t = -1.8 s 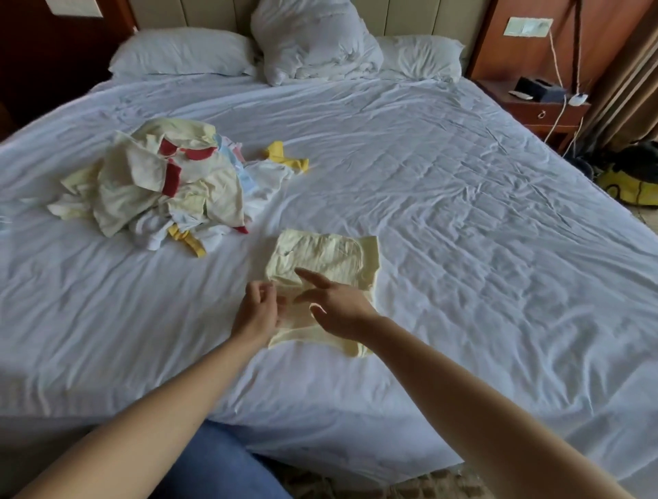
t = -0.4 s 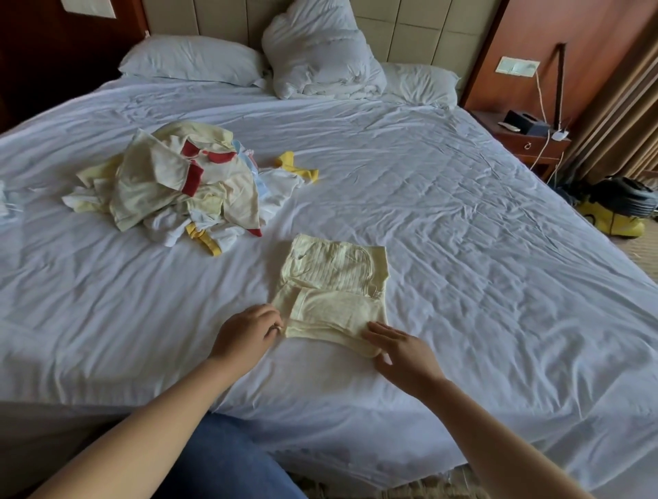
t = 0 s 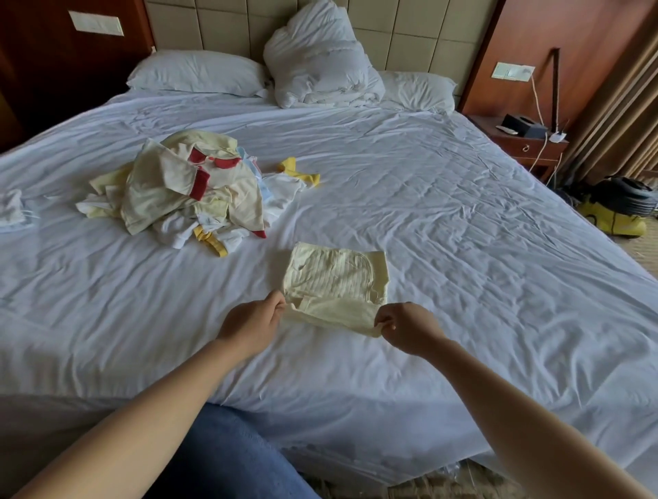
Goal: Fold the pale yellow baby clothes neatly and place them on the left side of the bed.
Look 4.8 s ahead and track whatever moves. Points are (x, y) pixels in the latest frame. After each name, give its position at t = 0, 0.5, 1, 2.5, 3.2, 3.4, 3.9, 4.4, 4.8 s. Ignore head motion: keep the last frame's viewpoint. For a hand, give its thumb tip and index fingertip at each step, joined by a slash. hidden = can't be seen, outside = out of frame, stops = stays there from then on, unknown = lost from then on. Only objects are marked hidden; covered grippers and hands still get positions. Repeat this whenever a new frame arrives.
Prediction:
pale yellow baby top: (335, 290) (337, 284) (339, 286) (340, 285) (276, 268) (189, 257) outside outside outside
left hand: (281, 304)/(277, 309) (289, 252)/(285, 254) (296, 258)/(294, 260) (305, 282)/(306, 272) (221, 276)/(235, 252) (128, 266)/(141, 241) outside outside outside
right hand: (388, 321)/(374, 325) (397, 265)/(389, 255) (396, 274)/(387, 258) (376, 294)/(375, 279) (327, 273)/(319, 245) (252, 257)/(243, 229) (60, 215)/(50, 185) outside (4, 201)/outside

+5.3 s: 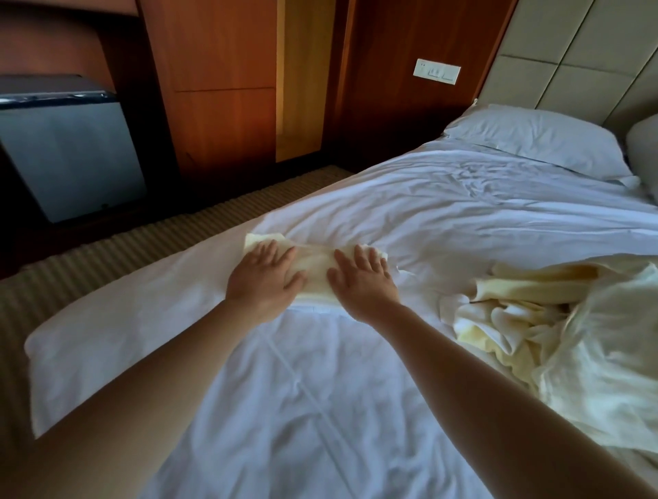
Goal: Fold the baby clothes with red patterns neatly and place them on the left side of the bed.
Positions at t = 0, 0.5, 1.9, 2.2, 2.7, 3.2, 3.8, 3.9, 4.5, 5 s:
left hand: (302, 269)/(293, 243) (322, 307)/(308, 279) outside unknown
right hand: (333, 268)/(340, 246) (367, 333)/(364, 290) outside unknown

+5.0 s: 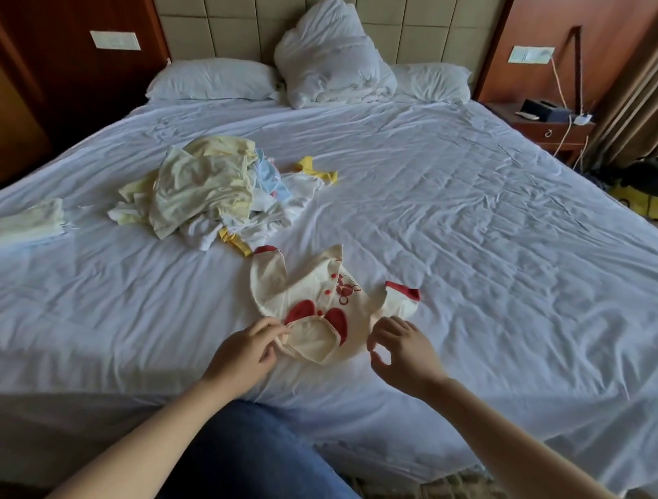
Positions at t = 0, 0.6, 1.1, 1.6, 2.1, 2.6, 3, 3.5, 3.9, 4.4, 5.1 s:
cream baby top with red trim: (324, 303) (321, 302) (318, 301) (319, 302) (327, 276) (310, 230) (328, 212) (353, 252) (356, 183) (344, 279) (346, 288)
left hand: (271, 353)/(288, 336) (269, 326)/(276, 322) (276, 330)/(277, 324) (271, 318)/(269, 320) (265, 245)/(260, 248) (263, 148)/(254, 169) (262, 158)/(261, 171) (312, 198)/(294, 208) (308, 175)/(292, 178) (294, 306)/(290, 309) (331, 324)/(325, 319)
right hand: (373, 356)/(370, 352) (344, 352)/(342, 355) (338, 349)/(340, 345) (357, 340)/(357, 341) (374, 254)/(376, 256) (380, 185)/(383, 187) (395, 158)/(396, 172) (416, 197)/(425, 204) (414, 173)/(418, 168) (396, 319)/(399, 318) (407, 331)/(392, 327)

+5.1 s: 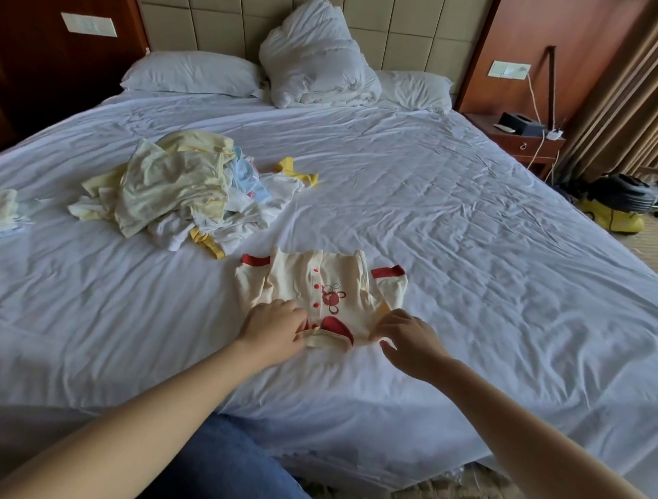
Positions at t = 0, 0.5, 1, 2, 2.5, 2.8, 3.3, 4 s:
cream baby top with red trim: (321, 293) (319, 290) (322, 294) (323, 292) (322, 288) (305, 289) (316, 295) (314, 291)
left hand: (303, 330)/(298, 326) (359, 337)/(367, 337) (374, 321)/(369, 328) (385, 325)/(383, 294) (351, 336)/(347, 305) (313, 341)/(316, 319) (298, 302)/(299, 292) (306, 324)/(310, 309)
right hand: (381, 338)/(366, 335) (423, 311)/(413, 319) (445, 323)/(436, 309) (443, 299)/(442, 296) (357, 284)/(358, 280) (310, 299)/(317, 300) (356, 313)/(346, 314) (339, 324)/(331, 309)

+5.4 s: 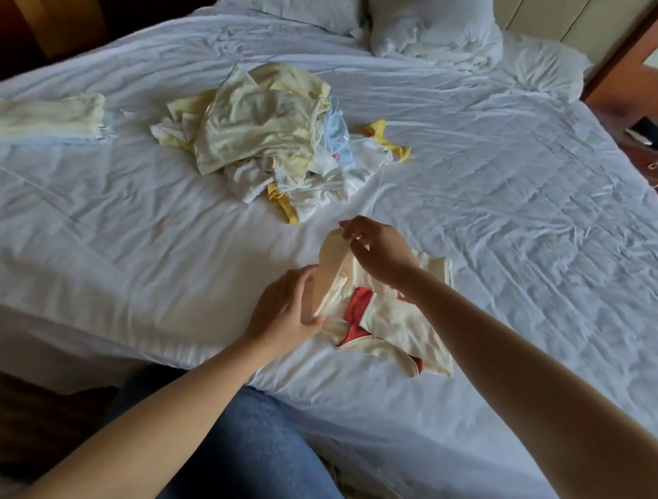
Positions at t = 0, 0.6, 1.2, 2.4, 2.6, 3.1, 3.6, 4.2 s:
cream baby top with red trim: (380, 309) (398, 301) (400, 302) (397, 299) (395, 287) (383, 290) (393, 290) (395, 300)
left hand: (321, 320)/(316, 272) (347, 324)/(378, 287) (379, 365)/(381, 301) (362, 270)/(347, 269) (356, 249)/(344, 253) (344, 249)/(331, 249) (340, 290)/(340, 273) (341, 287)/(344, 275)
right hand: (356, 243)/(343, 238) (419, 347)/(409, 332) (398, 360)/(406, 315) (453, 282)/(456, 290) (454, 269)/(453, 276) (446, 275)/(440, 279) (451, 310)/(457, 291) (459, 318)/(452, 303)

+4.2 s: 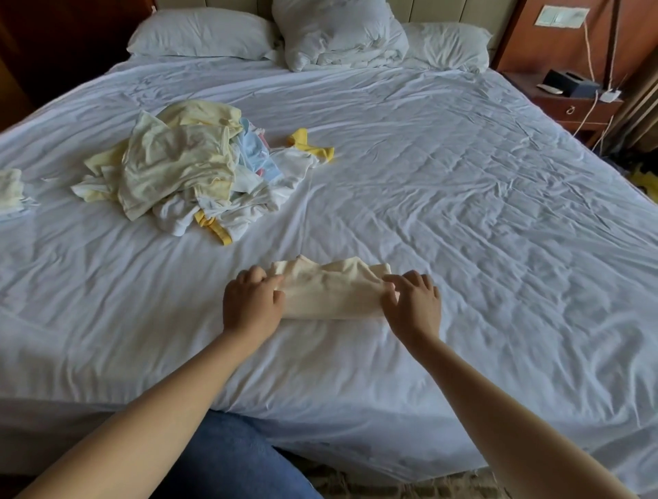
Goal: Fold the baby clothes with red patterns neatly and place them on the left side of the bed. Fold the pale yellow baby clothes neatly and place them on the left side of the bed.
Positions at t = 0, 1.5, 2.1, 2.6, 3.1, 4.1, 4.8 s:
cream baby top with red trim: (332, 290) (308, 276) (28, 217) outside outside outside outside
left hand: (275, 291)/(278, 279) (251, 276)/(259, 249) outside outside outside outside (144, 194)/(147, 172)
right hand: (390, 290)/(383, 278) (362, 267)/(347, 249) (113, 201)/(86, 175) outside outside outside (185, 170)/(175, 143)

